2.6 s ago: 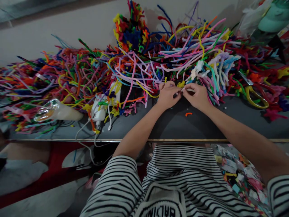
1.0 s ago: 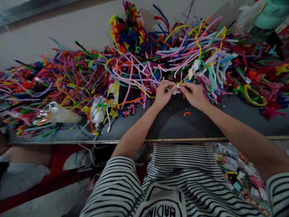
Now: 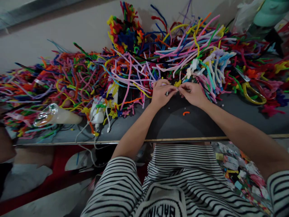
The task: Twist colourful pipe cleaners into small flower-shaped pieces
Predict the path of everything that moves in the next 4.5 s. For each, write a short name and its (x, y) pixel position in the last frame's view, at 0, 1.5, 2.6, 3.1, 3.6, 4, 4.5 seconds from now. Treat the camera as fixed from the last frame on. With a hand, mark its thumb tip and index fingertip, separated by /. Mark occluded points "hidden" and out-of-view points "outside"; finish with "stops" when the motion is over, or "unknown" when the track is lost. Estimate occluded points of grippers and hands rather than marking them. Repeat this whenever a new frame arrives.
pale lilac pipe cleaner flower: (177, 90) (174, 90) (174, 97) (169, 90) (171, 78) (171, 79) (173, 76)
left hand: (176, 90)/(175, 89) (173, 88)/(173, 91) (174, 98)/(172, 102) (168, 91)/(171, 94) (169, 80)/(170, 79) (173, 83)/(173, 84) (170, 82)/(173, 84)
right hand: (176, 88)/(178, 92) (178, 93)/(173, 92) (182, 91)/(178, 92) (180, 92)/(178, 93) (178, 86)/(177, 89) (174, 91)/(176, 95) (179, 90)/(178, 94)

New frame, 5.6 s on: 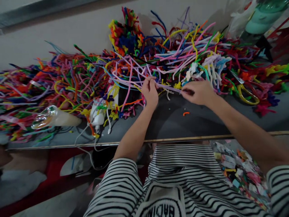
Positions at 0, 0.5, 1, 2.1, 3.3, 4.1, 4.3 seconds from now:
long pink pipe cleaner: hidden (176, 55) (184, 55) hidden (217, 89) (208, 98) (205, 98)
long lavender pipe cleaner: (166, 87) (171, 91) (168, 88) stops
left hand: (153, 77)/(157, 79) (166, 91)/(171, 88) (169, 61)/(167, 60) unknown
right hand: (183, 90)/(183, 90) (178, 99)/(174, 94) (178, 101)/(173, 96) (177, 99)/(174, 97) (182, 98)/(175, 95) (179, 96)/(179, 97) (179, 97)/(179, 97)

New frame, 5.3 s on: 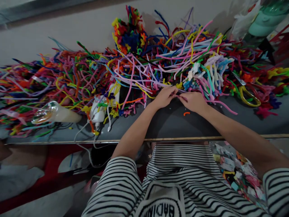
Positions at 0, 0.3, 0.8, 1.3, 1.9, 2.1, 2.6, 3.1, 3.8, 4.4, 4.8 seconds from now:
left hand: (175, 95)/(173, 96) (177, 94)/(174, 94) (173, 85)/(174, 82) (174, 90)/(173, 80) (174, 90)/(172, 82) (174, 90)/(172, 82) (174, 93)/(171, 85) (176, 93)/(171, 88) (176, 92)/(167, 89) (176, 92)/(169, 85) (176, 93)/(168, 87)
right hand: (180, 97)/(180, 98) (180, 97)/(180, 98) (182, 92)/(182, 95) (182, 92)/(182, 95) (181, 93)/(181, 95) stops

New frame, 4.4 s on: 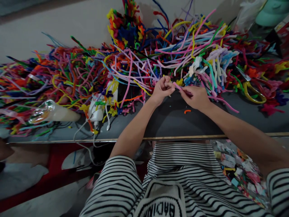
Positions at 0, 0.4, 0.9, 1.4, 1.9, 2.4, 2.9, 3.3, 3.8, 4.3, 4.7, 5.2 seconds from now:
long pink pipe cleaner: (207, 98) (206, 97) (206, 97) (206, 97) (207, 97) (207, 97) (208, 97) (208, 98) (209, 96) (208, 97) (202, 90) (202, 93)
left hand: (176, 89)/(169, 81) (176, 90)/(168, 84) (174, 86)/(163, 82) (169, 79)/(165, 80) (170, 84)/(169, 77) (172, 84)/(169, 79) (168, 74)/(166, 81) (170, 75)/(173, 78) (178, 90)/(180, 86) (180, 90)/(179, 92) (177, 87)/(179, 89) (180, 91)/(185, 89)
right hand: (181, 91)/(181, 93) (181, 90)/(178, 90) (181, 91)/(178, 91) (181, 91)/(178, 90) (180, 91)/(178, 92) (181, 91)/(179, 92) (180, 92)/(178, 93) (182, 90)/(179, 86) (182, 89)/(178, 87) (185, 84)/(183, 76) (188, 80)/(186, 83) (185, 87)/(180, 86)

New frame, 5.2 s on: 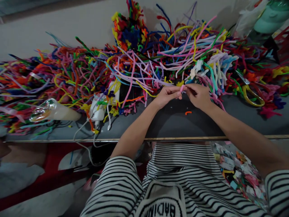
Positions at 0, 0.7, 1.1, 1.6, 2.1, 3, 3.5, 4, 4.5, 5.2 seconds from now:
long pink pipe cleaner: (203, 95) (207, 99) (208, 99) (207, 99) (204, 99) (208, 97) (208, 99) (207, 98) stops
left hand: (182, 93)/(186, 91) (178, 92)/(183, 88) (178, 91)/(182, 88) (177, 91)/(183, 87) (175, 93)/(182, 89) (181, 93)/(181, 89) (179, 92)/(175, 96) (182, 86)/(181, 92) (182, 86)/(183, 87) (181, 87)/(182, 86)
right hand: (186, 89)/(182, 88) (181, 91)/(179, 94) (180, 88)/(181, 93) (181, 94)/(181, 96) (182, 96)/(182, 98) (182, 93)/(183, 95) (180, 97)/(182, 99) (181, 92)/(181, 95) stops

